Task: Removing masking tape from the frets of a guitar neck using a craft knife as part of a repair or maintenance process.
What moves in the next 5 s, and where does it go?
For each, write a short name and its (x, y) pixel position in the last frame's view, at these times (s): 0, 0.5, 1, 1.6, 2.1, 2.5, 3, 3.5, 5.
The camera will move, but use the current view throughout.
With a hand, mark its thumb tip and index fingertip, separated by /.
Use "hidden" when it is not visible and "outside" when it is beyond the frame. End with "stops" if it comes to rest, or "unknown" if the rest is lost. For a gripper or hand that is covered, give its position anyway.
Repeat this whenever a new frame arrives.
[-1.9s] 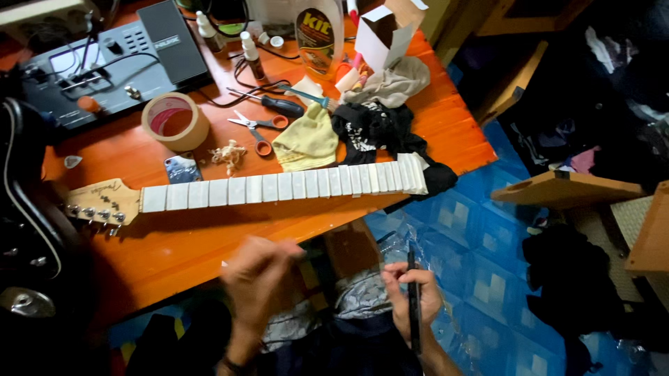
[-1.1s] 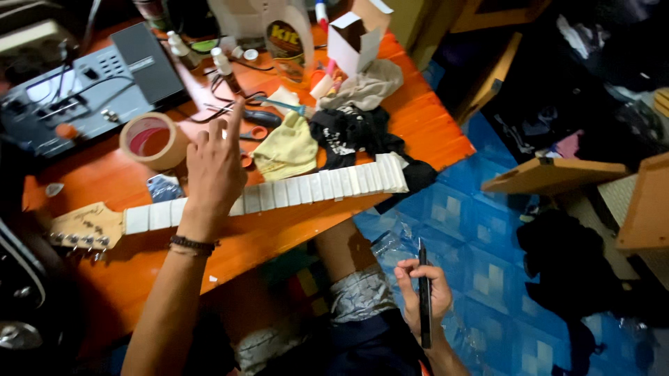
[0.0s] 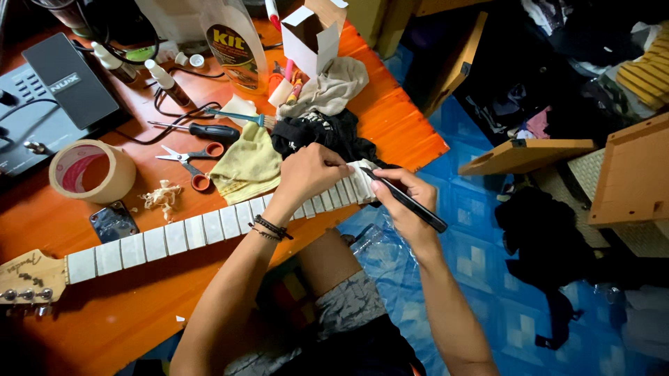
black craft knife: (407, 202) (390, 205) (384, 208) (378, 215) (378, 227) (382, 238) (384, 248) (384, 256) (403, 217)
right hand: (369, 182)/(373, 170) (365, 181)/(363, 174) (364, 181)/(359, 177) (359, 186)/(356, 183) (359, 196)/(356, 195) (362, 206)/(358, 205) (367, 214)/(362, 212) (368, 224)/(364, 221) (378, 190)/(378, 185)

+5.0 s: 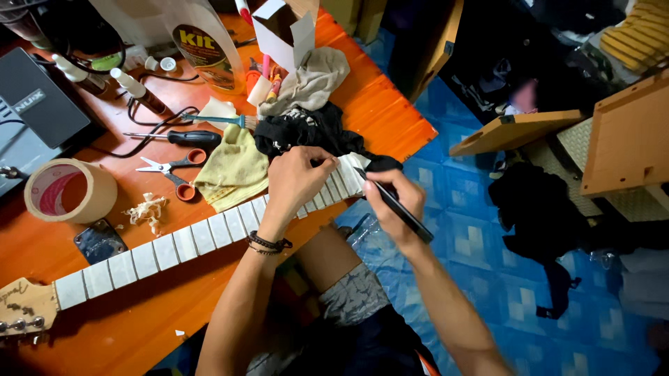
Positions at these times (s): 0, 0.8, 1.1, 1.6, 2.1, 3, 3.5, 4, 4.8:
black craft knife: (396, 207) (383, 203) (387, 211) (391, 231) (389, 243) (375, 245) (401, 188) (379, 187) (373, 193)
right hand: (368, 181)/(368, 177) (357, 181)/(353, 175) (360, 189)/(358, 182) (365, 205)/(362, 200) (363, 214)/(363, 209) (356, 223)/(359, 219) (368, 168)/(369, 162) (354, 166)/(354, 163) (352, 169)/(350, 168)

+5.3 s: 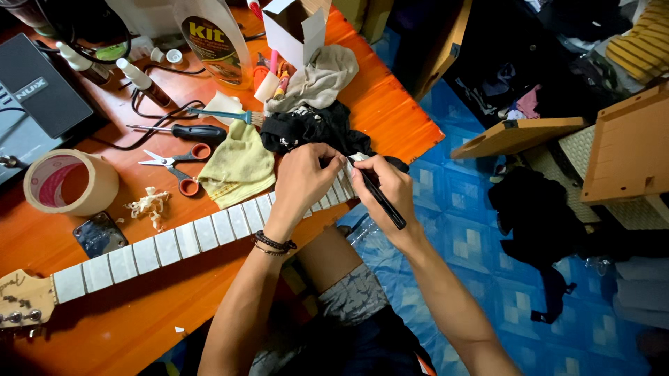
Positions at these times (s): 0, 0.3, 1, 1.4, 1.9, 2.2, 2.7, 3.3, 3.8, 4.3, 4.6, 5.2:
black craft knife: (377, 195) (376, 193) (378, 193) (381, 197) (382, 200) (379, 202) (373, 200) (383, 204) (418, 121) (383, 113) (374, 113) (351, 102)
left hand: (337, 160)/(341, 160) (338, 161)/(341, 162) (338, 161)/(341, 163) (339, 162)/(340, 162) (337, 160)/(339, 161) (336, 159)/(338, 160) (338, 161)/(338, 162) (339, 161)/(339, 163) (342, 170)/(339, 162) (356, 179)/(339, 163) stops
right hand: (356, 169)/(355, 168) (355, 168)/(355, 168) (355, 170)/(356, 170) (358, 172)/(358, 171) (356, 176)/(358, 173) (355, 172)/(356, 169) (352, 171)/(353, 169) (358, 179)/(359, 177) (391, 126)/(391, 129) (364, 155)/(362, 142) (357, 151)/(356, 145) (343, 143)/(343, 137)

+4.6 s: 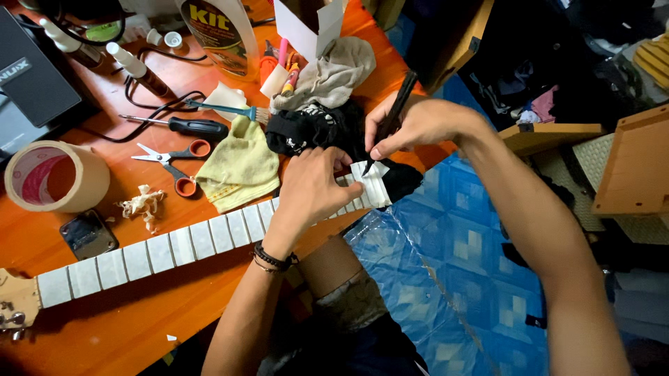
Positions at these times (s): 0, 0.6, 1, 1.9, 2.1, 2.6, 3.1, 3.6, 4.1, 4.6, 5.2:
black craft knife: (392, 119) (368, 105) (367, 92) (371, 102) (371, 101) (371, 103) (365, 101) (362, 98) (392, 84) (412, 170) (393, 167)
left hand: (365, 187)/(347, 168) (365, 189)/(345, 164) (363, 191)/(345, 164) (366, 188)/(347, 171) (365, 189)/(346, 171) (365, 189)/(348, 171) (365, 189)/(347, 171) (362, 190)/(344, 170) (362, 187)/(347, 168) (352, 170)/(351, 167) (346, 175)/(352, 174)
right hand: (371, 160)/(370, 153) (356, 150)/(357, 142) (354, 136)/(352, 131) (358, 147)/(358, 140) (360, 147)/(359, 140) (358, 149)/(360, 144) (355, 147)/(357, 141) (350, 145)/(350, 137) (369, 125)/(373, 122) (378, 165)/(375, 158) (372, 168)/(372, 161)

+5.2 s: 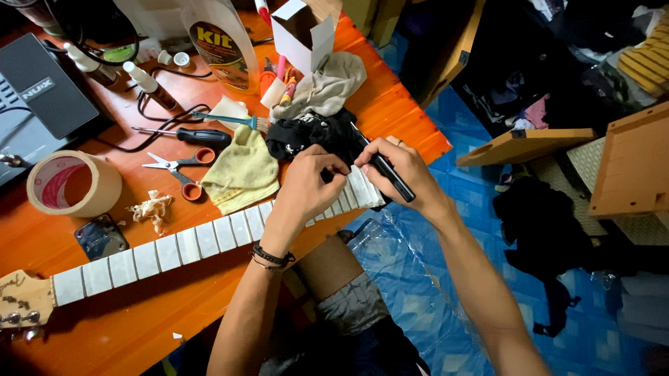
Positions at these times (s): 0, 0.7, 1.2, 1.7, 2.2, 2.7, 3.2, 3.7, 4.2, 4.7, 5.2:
black craft knife: (384, 167) (380, 173) (380, 177) (381, 177) (383, 182) stops
thin strip of masking tape: hidden hidden hidden hidden hidden (353, 172) (356, 174) (357, 183) (364, 201) (369, 224) (370, 245)
left hand: (341, 177)/(347, 176) (350, 173)/(348, 174) (350, 170)/(347, 170) (351, 172)/(348, 176) (350, 172)/(348, 175) (351, 174)/(347, 175) (352, 174)/(349, 177) (357, 182)/(352, 188) (360, 225)/(361, 219) (371, 261)/(369, 256) (375, 275)/(369, 273)
right hand: (365, 168)/(364, 161) (368, 168)/(362, 168) (369, 170)/(364, 171) (369, 169)/(362, 170) (368, 177)/(365, 175) (368, 180)/(368, 180) (368, 182)/(368, 180) (373, 179)/(367, 180) (367, 181)/(367, 183) stops

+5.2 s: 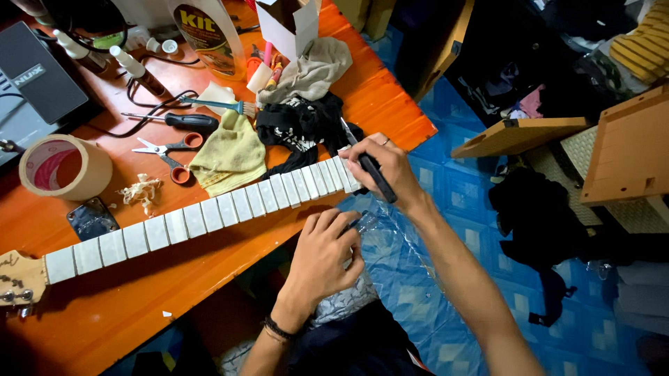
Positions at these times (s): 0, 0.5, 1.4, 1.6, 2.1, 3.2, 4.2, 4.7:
black craft knife: (369, 164) (386, 181) (393, 209) (397, 209) (409, 212) (412, 223) (362, 238) (349, 238)
left hand: (358, 252)/(352, 250) (343, 223)/(343, 225) (333, 209)/(333, 201) (322, 201)/(329, 198) (326, 205)/(326, 197) (324, 207)/(323, 194) (330, 172)/(311, 164) (333, 178)/(312, 164)
right hand: (348, 163)/(352, 161) (362, 171)/(366, 172) (373, 193)/(371, 190) (378, 193)/(377, 191) (390, 194)/(388, 192) (393, 208)/(395, 203) (344, 229)/(341, 221) (330, 227)/(330, 228)

